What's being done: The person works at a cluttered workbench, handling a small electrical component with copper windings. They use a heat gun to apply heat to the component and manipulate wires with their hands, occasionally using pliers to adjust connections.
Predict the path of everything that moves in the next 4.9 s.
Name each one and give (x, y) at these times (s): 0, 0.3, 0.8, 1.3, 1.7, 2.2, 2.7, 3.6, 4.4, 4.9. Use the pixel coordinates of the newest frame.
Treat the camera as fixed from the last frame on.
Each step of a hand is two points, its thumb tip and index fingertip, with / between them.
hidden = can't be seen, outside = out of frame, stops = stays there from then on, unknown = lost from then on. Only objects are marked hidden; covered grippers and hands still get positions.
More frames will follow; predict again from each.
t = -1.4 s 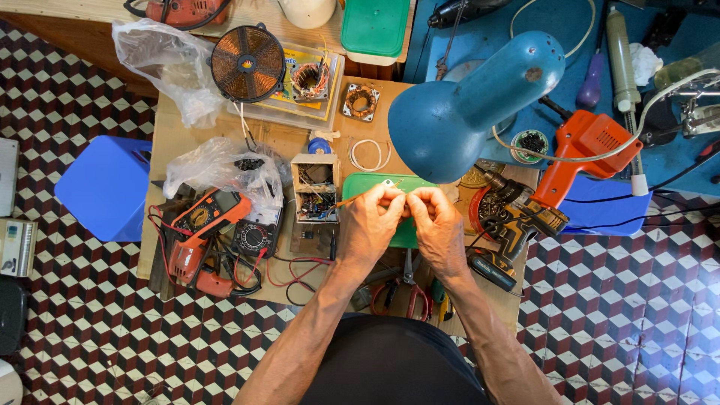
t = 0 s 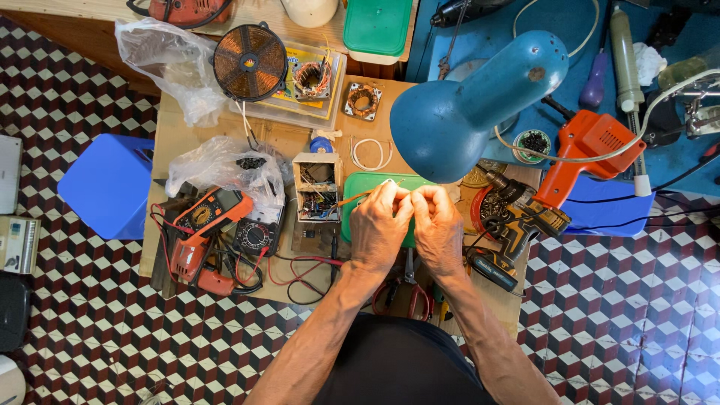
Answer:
copper-wound motor stator with lead wires: (390, 204) (390, 203) (390, 202) (394, 204) (389, 203) (389, 203) (388, 216) (382, 216) (384, 223) (386, 223)
left hand: (409, 196)/(401, 200) (407, 193)/(400, 193) (406, 192)/(396, 193) (409, 181)/(405, 180) (414, 200)/(424, 206) (420, 251)/(428, 259) (383, 225)/(382, 218) (377, 188)/(378, 181) (401, 194)/(398, 181) (393, 184)/(392, 184)
right hand: (415, 195)/(416, 194) (415, 195)/(417, 195) (415, 197)/(415, 197) (423, 196)/(415, 195) (458, 202)/(441, 194) (435, 243)/(429, 247) (442, 258)/(439, 257) (406, 202)/(408, 197) (398, 210)/(401, 205) (400, 208)/(403, 203)

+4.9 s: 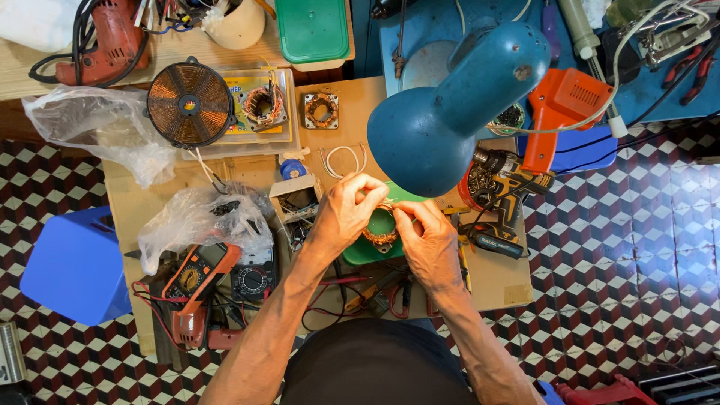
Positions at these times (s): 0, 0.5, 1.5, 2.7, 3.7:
right hand: (397, 214)/(398, 207) (392, 204)/(392, 195) (387, 206)/(390, 206) (393, 206)/(396, 204) (423, 190)/(408, 193)

